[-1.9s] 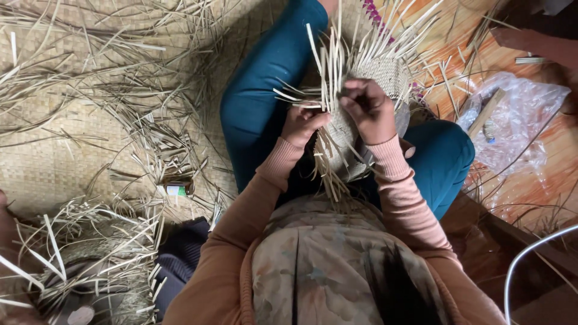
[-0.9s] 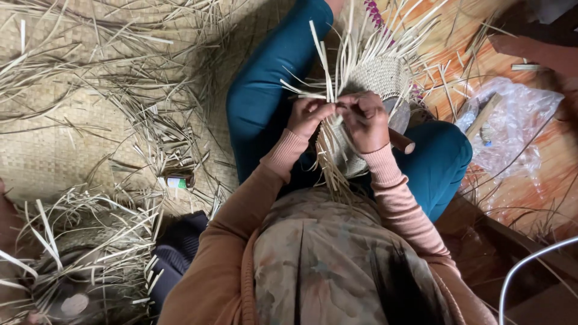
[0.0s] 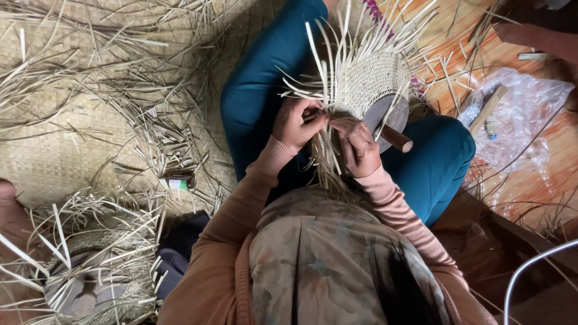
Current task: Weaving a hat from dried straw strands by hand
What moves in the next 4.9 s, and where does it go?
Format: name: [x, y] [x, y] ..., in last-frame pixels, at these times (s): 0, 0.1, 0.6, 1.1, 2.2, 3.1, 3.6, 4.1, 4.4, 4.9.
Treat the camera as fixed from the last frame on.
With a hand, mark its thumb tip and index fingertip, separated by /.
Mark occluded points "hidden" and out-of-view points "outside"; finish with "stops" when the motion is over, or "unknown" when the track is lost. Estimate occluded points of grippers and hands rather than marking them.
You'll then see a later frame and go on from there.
left hand: [327, 119]/[321, 109] [325, 114]/[317, 107] [336, 110]/[326, 108] [342, 104]/[330, 112] [335, 107]/[332, 96] [329, 102]/[328, 107] [332, 107]/[332, 104] [321, 115]/[319, 106] [317, 115]/[315, 111] [317, 111]/[316, 116]
right hand: [339, 131]/[333, 129] [335, 131]/[331, 126] [345, 108]/[344, 104] [365, 87]/[365, 87] [360, 101]/[361, 98] [358, 102]/[360, 97] [379, 107]/[385, 103] [389, 107]/[396, 108] [390, 106]/[395, 108] [388, 104]/[392, 104]

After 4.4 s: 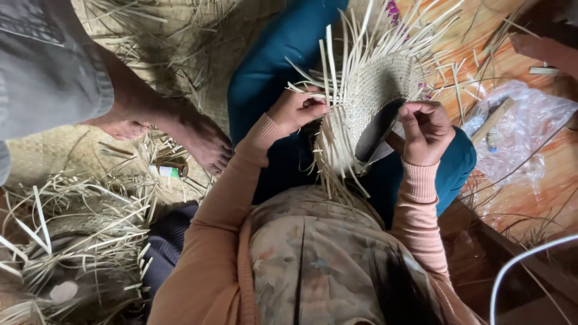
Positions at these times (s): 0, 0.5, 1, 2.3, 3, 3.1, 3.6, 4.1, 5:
left hand: [327, 109]/[325, 104] [328, 104]/[325, 109] [323, 228]/[340, 226] [338, 200]/[332, 192] [293, 101]/[300, 98] [299, 101]/[307, 103] [305, 98]/[313, 101] [350, 110]/[348, 96] [350, 105]/[342, 99]
right hand: [403, 107]/[408, 109] [401, 105]/[406, 105] [400, 106]/[405, 106] [389, 113]/[391, 113] [381, 120]/[374, 107] [380, 121]/[374, 105] [384, 116]/[376, 106] [382, 113]/[372, 103] [383, 112]/[378, 103]

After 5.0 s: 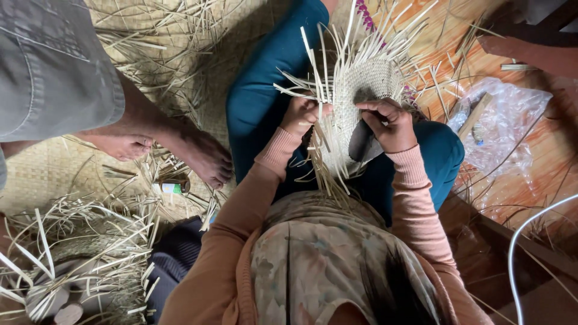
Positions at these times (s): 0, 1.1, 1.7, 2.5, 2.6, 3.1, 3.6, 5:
left hand: [333, 110]/[324, 105] [331, 106]/[323, 107] [329, 102]/[324, 87] [330, 93]/[326, 90] [327, 95]/[324, 93] [331, 100]/[327, 86] [328, 101]/[325, 88] [332, 103]/[325, 112]
right hand: [364, 114]/[358, 105] [334, 79]/[336, 79] [363, 88]/[361, 83] [332, 75]/[333, 72] [334, 73]/[338, 69] [329, 89]/[328, 87] [330, 91]/[334, 89] [380, 117]/[384, 106]

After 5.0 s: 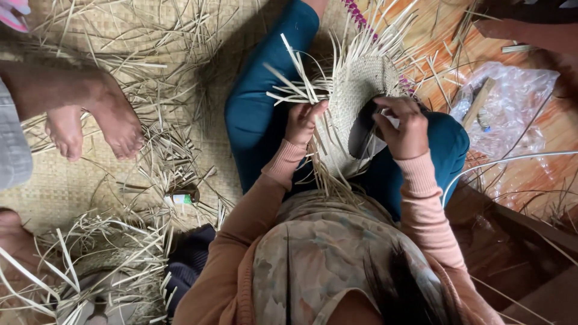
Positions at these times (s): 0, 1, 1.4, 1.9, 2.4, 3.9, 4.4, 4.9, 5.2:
left hand: [326, 106]/[320, 116] [325, 107]/[317, 118] [330, 113]/[323, 110] [326, 117]/[321, 109] [329, 117]/[323, 109] [327, 109]/[324, 107] [329, 110]/[331, 100] [319, 96]/[318, 93] [325, 115]/[319, 106]
right hand: [373, 114]/[375, 104] [352, 106]/[351, 102] [349, 109]/[345, 106] [348, 110]/[342, 107] [338, 110]/[331, 107] [334, 87]/[335, 85] [328, 101]/[333, 95] [348, 125]/[349, 121] [339, 130]/[337, 122]

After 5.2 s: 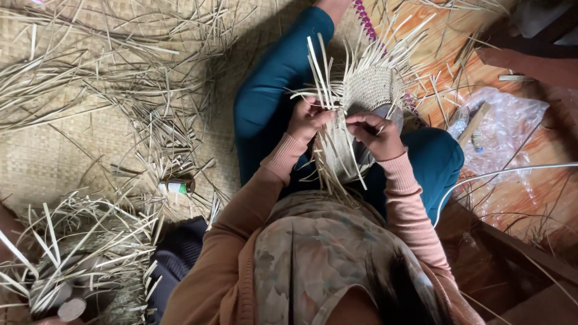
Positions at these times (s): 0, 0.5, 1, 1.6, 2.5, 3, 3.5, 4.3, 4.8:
right hand: [350, 130]/[349, 122] [355, 114]/[349, 99] [353, 114]/[347, 107] [344, 117]/[343, 109] [352, 131]/[351, 117] [350, 120]/[352, 111] [344, 112]/[346, 107] [350, 111]/[342, 106] [350, 115]/[349, 111]

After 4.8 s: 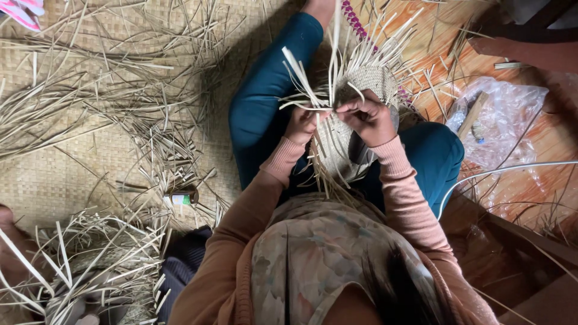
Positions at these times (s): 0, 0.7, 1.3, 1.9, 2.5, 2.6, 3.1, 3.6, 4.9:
left hand: [328, 115]/[325, 110] [331, 114]/[327, 109] [331, 118]/[329, 111] [328, 118]/[330, 114] [326, 104]/[326, 104] [325, 108]/[323, 107] [332, 110]/[323, 122] [335, 115]/[333, 108] [321, 121]/[312, 118]
right hand: [340, 116]/[338, 112] [355, 137]/[347, 134] [334, 120]/[338, 109] [338, 109]/[342, 107] [338, 150]/[336, 149] [337, 154]/[335, 153] [336, 156]/[333, 157] [336, 156]/[334, 158] [341, 116]/[340, 113]

